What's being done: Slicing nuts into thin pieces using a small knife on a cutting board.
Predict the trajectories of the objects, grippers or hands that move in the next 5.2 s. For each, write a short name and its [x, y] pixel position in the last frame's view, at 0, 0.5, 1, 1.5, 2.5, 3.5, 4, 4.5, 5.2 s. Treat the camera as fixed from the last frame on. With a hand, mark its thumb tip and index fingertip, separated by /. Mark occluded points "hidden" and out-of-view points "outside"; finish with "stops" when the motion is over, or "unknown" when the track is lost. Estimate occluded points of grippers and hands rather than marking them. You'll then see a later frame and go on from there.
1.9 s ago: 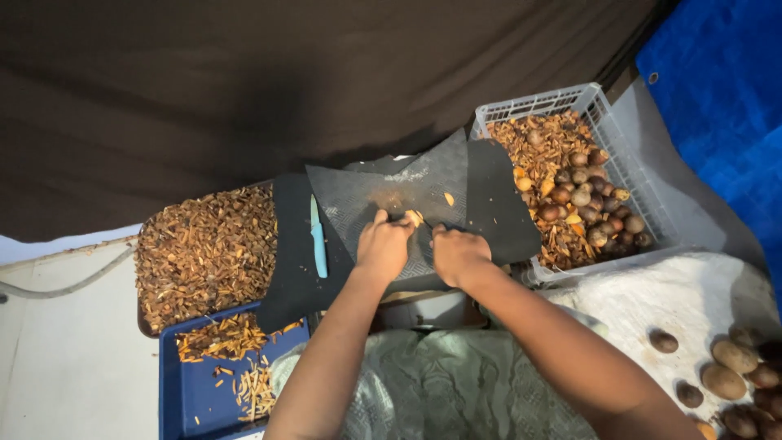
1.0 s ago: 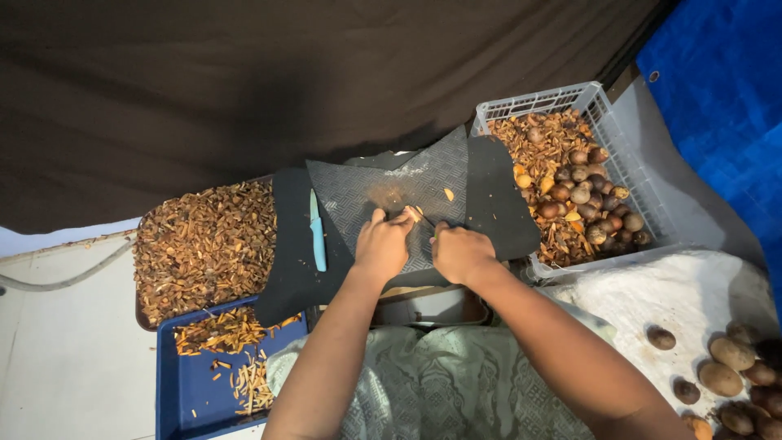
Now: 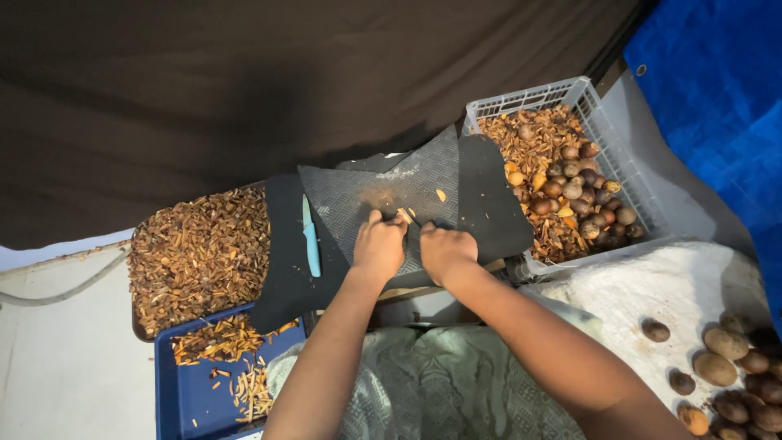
green-handled knife: [418, 224] [417, 223] [420, 224] [424, 223] [424, 224] [439, 203] [441, 198] [449, 209] [422, 223]
larger pale orange nut piece: [404, 215] [404, 214] [403, 215] [404, 214] [398, 222] [289, 233] hidden hidden hidden
smaller pale orange nut wedge: [441, 194] [441, 194] [441, 194] [441, 194] [441, 194] [441, 194] [441, 194] [433, 195] [398, 214]
left hand: [392, 242]/[403, 227] [392, 240]/[403, 228] [395, 245]/[401, 226] [396, 238]/[402, 225] [395, 229]/[389, 227] [290, 246]/[288, 248] [239, 380]/[232, 389] [297, 257]/[307, 251] [398, 224]/[399, 217]
right hand: [438, 247]/[438, 240] [437, 244]/[437, 238] [433, 242]/[438, 229] [436, 245]/[443, 234] [441, 239]/[442, 228] [448, 222]/[455, 222] [448, 212]/[457, 216] [451, 226]/[463, 220] [431, 240]/[440, 235]

